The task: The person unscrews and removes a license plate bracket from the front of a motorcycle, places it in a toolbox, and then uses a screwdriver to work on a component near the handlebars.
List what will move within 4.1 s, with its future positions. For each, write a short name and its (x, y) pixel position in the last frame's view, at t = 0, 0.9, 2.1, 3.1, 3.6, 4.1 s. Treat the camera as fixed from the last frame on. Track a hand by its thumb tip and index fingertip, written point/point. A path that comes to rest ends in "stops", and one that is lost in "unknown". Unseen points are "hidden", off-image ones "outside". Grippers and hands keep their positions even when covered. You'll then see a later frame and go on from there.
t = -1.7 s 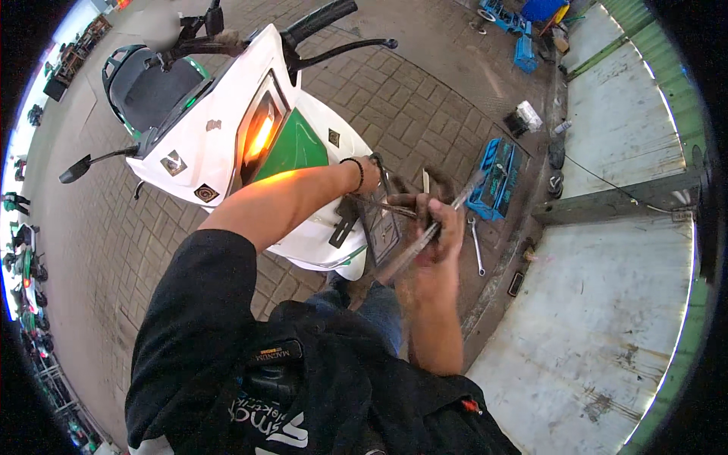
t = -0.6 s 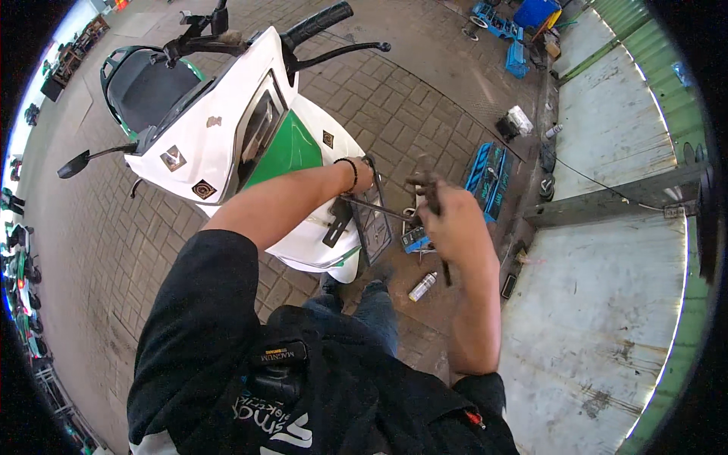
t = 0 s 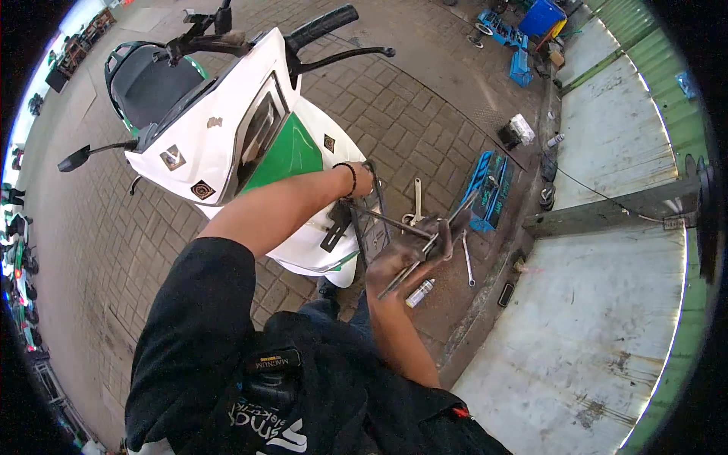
metal T-handle socket wrench: (412, 230) (379, 210) (412, 244) (374, 248) (397, 282) (425, 261)
left hand: (351, 190)/(353, 185) (356, 191)/(358, 188) (358, 192)/(364, 187) (354, 194)/(358, 187) (359, 266)/(373, 250) (374, 242)/(386, 231)
right hand: (420, 250)/(447, 224) (391, 202)/(385, 185) (372, 223)/(372, 206) (393, 262)/(373, 231) (416, 315)/(398, 296) (434, 277)/(443, 261)

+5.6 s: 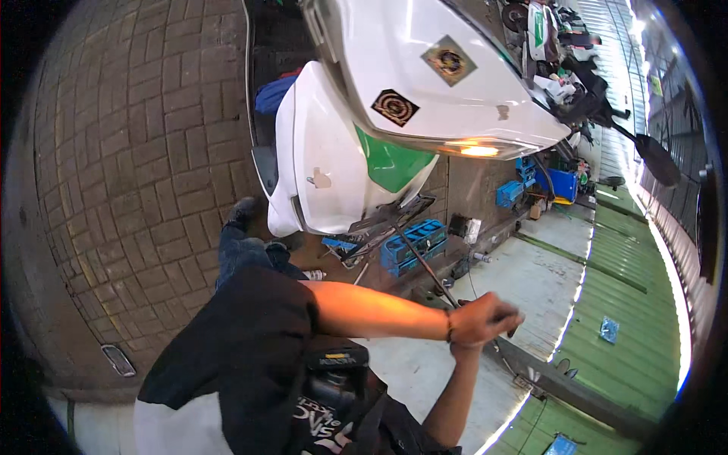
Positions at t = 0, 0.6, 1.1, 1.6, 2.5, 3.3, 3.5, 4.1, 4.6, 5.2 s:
metal T-handle socket wrench: (444, 290) (443, 287) (452, 285) (456, 282) (439, 280) (444, 280) (450, 286) (451, 284) (439, 278) (432, 276)
left hand: (513, 327)/(503, 328) (348, 228)/(344, 217) (347, 225)/(344, 219) (405, 258)/(428, 245) (415, 258)/(431, 247) (371, 214)/(384, 207) (367, 208)/(373, 202) (370, 209)/(379, 204) (375, 216)/(385, 207) (368, 202)/(372, 195)
right hand: (450, 316)/(464, 302) (475, 314)/(497, 298) (488, 323)/(499, 292) (477, 289)/(475, 272) (465, 275)/(465, 273) (458, 259)/(448, 262) (454, 264)/(447, 264) (451, 272)/(448, 268) (445, 267)/(449, 261) (433, 278)/(438, 274)

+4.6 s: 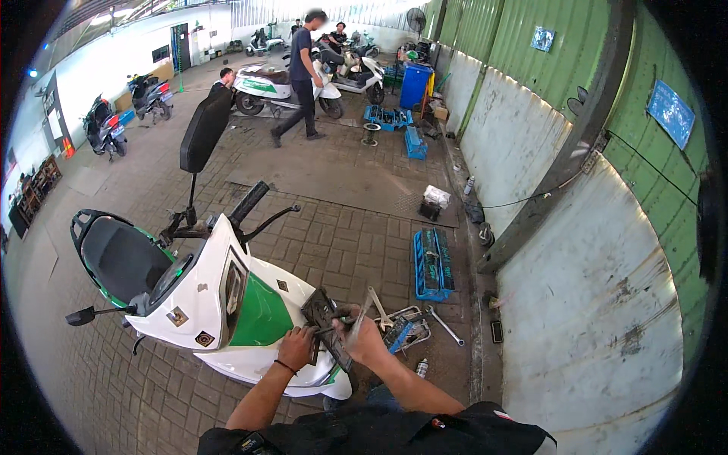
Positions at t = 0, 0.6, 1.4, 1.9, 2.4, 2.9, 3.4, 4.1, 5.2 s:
metal T-handle socket wrench: (350, 326) (355, 327) (385, 295) (401, 280) (399, 281) (393, 293) (385, 305) (360, 313) (379, 313)
left hand: (317, 341)/(313, 331) (310, 339)/(307, 334) (301, 342)/(295, 343) (303, 336)/(298, 341) (307, 333)/(299, 341) (310, 332)/(304, 337) (316, 332)/(305, 342) (318, 335)/(309, 339) (323, 333)/(305, 333)
right hand: (337, 322)/(341, 313) (357, 327)/(356, 321) (403, 286)/(401, 288) (418, 261)/(417, 265) (409, 267)/(405, 266) (403, 280)/(397, 277) (400, 299)/(398, 297) (390, 327)/(382, 305) (371, 329)/(374, 324)

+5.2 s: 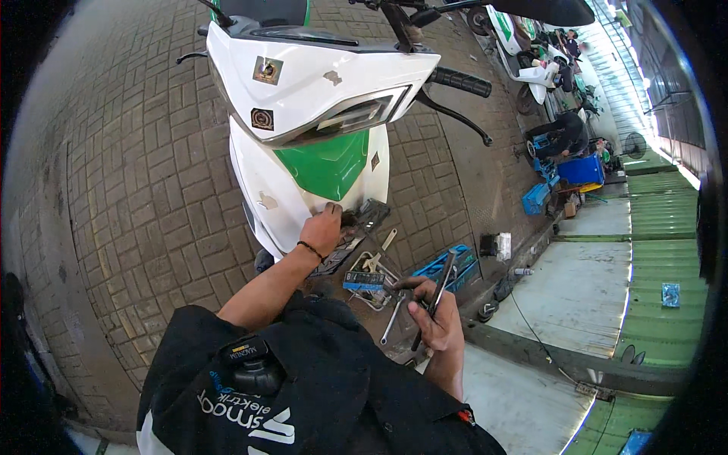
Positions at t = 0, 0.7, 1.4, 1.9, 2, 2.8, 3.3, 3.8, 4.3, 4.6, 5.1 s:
metal T-handle socket wrench: (430, 300) (364, 263) (401, 247) (435, 247) (429, 259) (398, 232) (403, 256) (368, 222) (387, 245) (355, 251) (419, 251)
black license plate bracket: (353, 233) (352, 240) (351, 242) (352, 242) (347, 243) (349, 241) (339, 250) (325, 265) (344, 241) (346, 240) (355, 248)
left hand: (348, 230)/(335, 212) (348, 224)/(340, 213) (349, 223)/(344, 211) (343, 219)/(347, 208) (342, 220)/(347, 207) (341, 217)/(344, 206) (340, 219)/(337, 208) (342, 218)/(336, 206) (339, 216)/(333, 204) (341, 216)/(336, 204) (350, 219)/(346, 208)
right hand: (408, 303)/(414, 300) (376, 288)/(375, 269) (433, 278)/(426, 254) (456, 263)/(446, 238) (439, 276)/(423, 250) (419, 240)/(414, 227) (406, 252)/(404, 224) (381, 254)/(382, 234) (378, 248)/(381, 228) (377, 270)/(370, 237) (404, 276)/(408, 255)

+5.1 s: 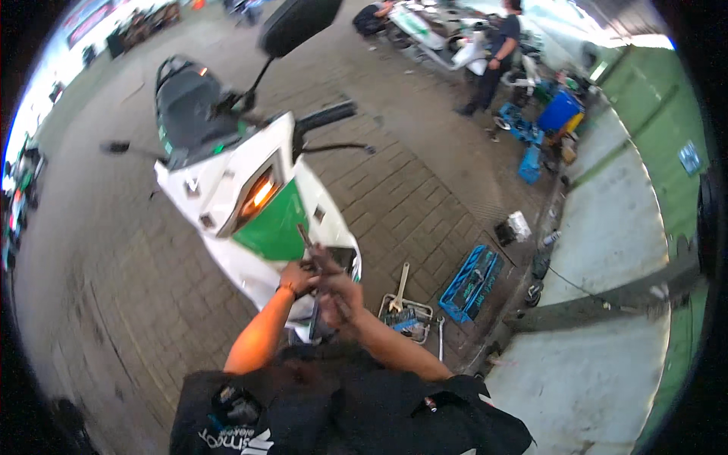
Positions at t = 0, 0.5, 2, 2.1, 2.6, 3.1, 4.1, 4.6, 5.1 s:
metal T-handle socket wrench: (322, 273) (336, 305) (308, 288) (325, 287) (339, 274) (313, 275) (340, 309) (461, 318) (434, 376)
black license plate bracket: (330, 296) (322, 294) (323, 290) (322, 292) (326, 294) (315, 295) (324, 298) (379, 324) (395, 327)
left hand: (318, 274)/(314, 266) (310, 279)/(307, 267) (322, 277)/(314, 266) (321, 278)/(314, 267) (322, 279)/(313, 267) (315, 279)/(307, 268) (316, 283)/(314, 277) (373, 309)/(364, 300) (378, 322)/(368, 318)
right hand: (318, 297)/(313, 280) (341, 321)/(327, 300) (336, 300)/(327, 297) (334, 295)/(333, 285) (352, 260)/(349, 261) (339, 266)/(332, 258) (347, 314)/(328, 296) (476, 342)/(464, 337) (428, 375)/(428, 375)

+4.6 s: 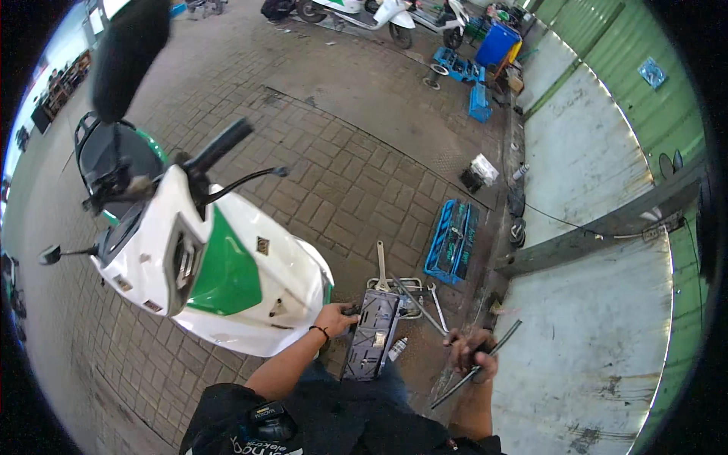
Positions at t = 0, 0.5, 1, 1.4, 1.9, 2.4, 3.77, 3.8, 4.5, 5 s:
metal T-handle socket wrench: (457, 344) (445, 355) (427, 357) (425, 346) (417, 335) (416, 323) hidden hidden hidden hidden
black license plate bracket: (371, 334) (391, 315) (408, 310) (407, 308) (407, 308) (407, 308) hidden hidden hidden hidden
long screwdriver with green and black handle: hidden hidden (413, 290) (413, 290) (413, 290) (413, 290) (395, 162) (386, 153) (288, 116) (219, 152)
left hand: (361, 317)/(350, 307) (373, 314)/(362, 311) (399, 313)/(390, 308) (379, 334)/(371, 326) (349, 366)/(344, 363) (372, 356)/(369, 355) (315, 190)/(316, 195) (306, 181)/(313, 190) (252, 138)/(255, 137) (214, 198)/(215, 196)
right hand: (480, 355)/(466, 350) (439, 354)/(439, 354) (422, 363)/(421, 363) (421, 344)/(424, 349) (413, 329)/(419, 333) (372, 304)/(373, 302) (437, 160)/(433, 161) (423, 146)/(418, 147) (306, 101)/(307, 109) (221, 134)/(222, 141)

